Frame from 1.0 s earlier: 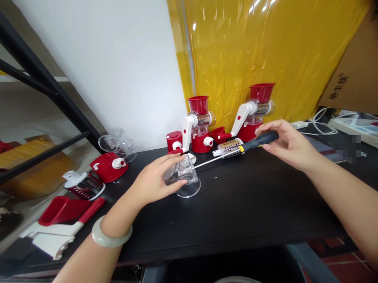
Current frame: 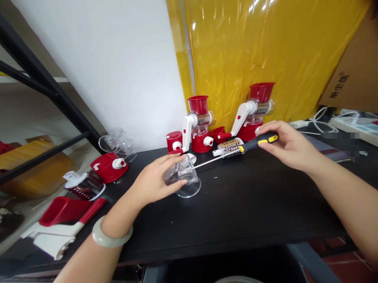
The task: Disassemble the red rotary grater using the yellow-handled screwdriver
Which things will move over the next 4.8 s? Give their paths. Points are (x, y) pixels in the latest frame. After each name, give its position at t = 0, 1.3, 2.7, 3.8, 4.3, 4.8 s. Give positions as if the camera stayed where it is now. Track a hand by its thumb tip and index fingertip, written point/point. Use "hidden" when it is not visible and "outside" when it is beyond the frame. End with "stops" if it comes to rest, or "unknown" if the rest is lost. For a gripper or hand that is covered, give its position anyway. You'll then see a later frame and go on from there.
clear plastic grater housing: (182, 174) (181, 153) stops
left hand: (183, 182)/(186, 158) (182, 159)/(184, 138) (181, 161)/(185, 143) (183, 162)/(187, 143) (181, 161)/(184, 142) (183, 163)/(187, 144)
right hand: (258, 143)/(258, 136) (249, 156)/(244, 149) (249, 156)/(239, 148) (248, 155)/(246, 155) (246, 154)/(239, 150) (248, 155)/(249, 156)

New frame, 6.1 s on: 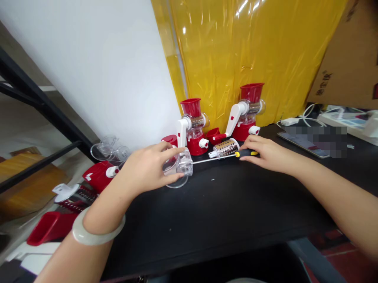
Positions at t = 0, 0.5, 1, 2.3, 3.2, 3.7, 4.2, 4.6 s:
black and yellow screwdriver: (237, 154) (239, 156) (237, 152) (238, 145) (241, 148) (241, 149) (242, 151) (240, 146)
clear plastic grater housing: (178, 165) (181, 173) (183, 175) stops
left hand: (180, 172)/(182, 151) (183, 180)/(183, 156) (186, 181)/(183, 157) stops
right hand: (241, 158)/(240, 153) (241, 159)/(245, 152) (244, 144)/(239, 147) (253, 137)/(253, 124) (261, 127)/(260, 133) (259, 128)/(256, 139) (255, 132)/(257, 143) (265, 130)/(256, 128)

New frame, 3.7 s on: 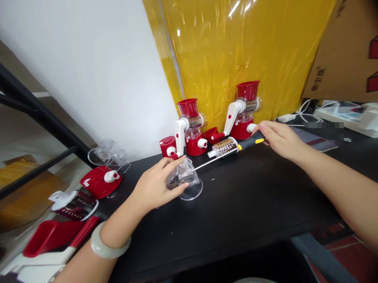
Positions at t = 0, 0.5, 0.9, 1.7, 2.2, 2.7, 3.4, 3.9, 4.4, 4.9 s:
right hand: (257, 125)/(255, 136) (254, 130)/(256, 141) (263, 128)/(255, 125) (253, 132)/(257, 127) (256, 128)/(257, 131) (257, 126)/(256, 136) (256, 135)/(259, 124) (259, 129)/(261, 124) unknown

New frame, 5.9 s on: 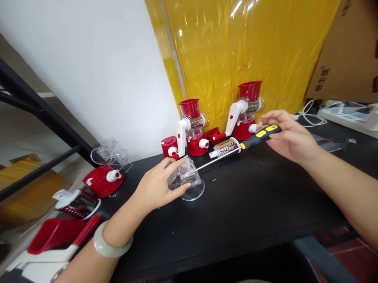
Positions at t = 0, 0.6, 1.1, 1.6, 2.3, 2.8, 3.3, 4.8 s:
right hand: (267, 132)/(266, 120) (270, 131)/(268, 117) (259, 132)/(259, 123) (259, 129)/(259, 131) (264, 133)/(267, 122) (261, 129)/(262, 129) (258, 129)/(257, 137) (262, 135)/(260, 123)

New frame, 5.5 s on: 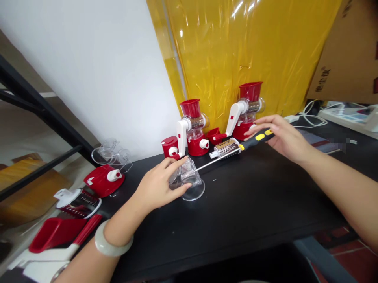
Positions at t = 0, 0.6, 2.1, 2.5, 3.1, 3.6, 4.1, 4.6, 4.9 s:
right hand: (266, 127)/(258, 126) (267, 127)/(256, 124) (259, 133)/(260, 128) (263, 127)/(254, 129) (265, 123)/(256, 129) (270, 130)/(262, 123) (268, 133)/(261, 124) (263, 136)/(263, 125) (262, 127)/(255, 136)

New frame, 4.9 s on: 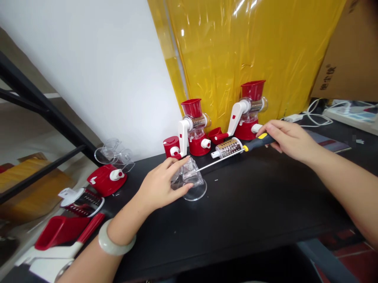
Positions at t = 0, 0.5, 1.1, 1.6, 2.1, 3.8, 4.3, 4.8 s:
black and yellow screwdriver: (246, 148) (245, 148) (242, 147) (242, 148) (242, 148) (244, 147) (238, 146) (242, 146)
clear plastic grater housing: (187, 177) (187, 176) (187, 176) (187, 177) (185, 177) (174, 185) stops
right hand: (265, 126)/(258, 135) (261, 129)/(256, 137) (257, 133)/(257, 134) (256, 131)/(253, 135) stops

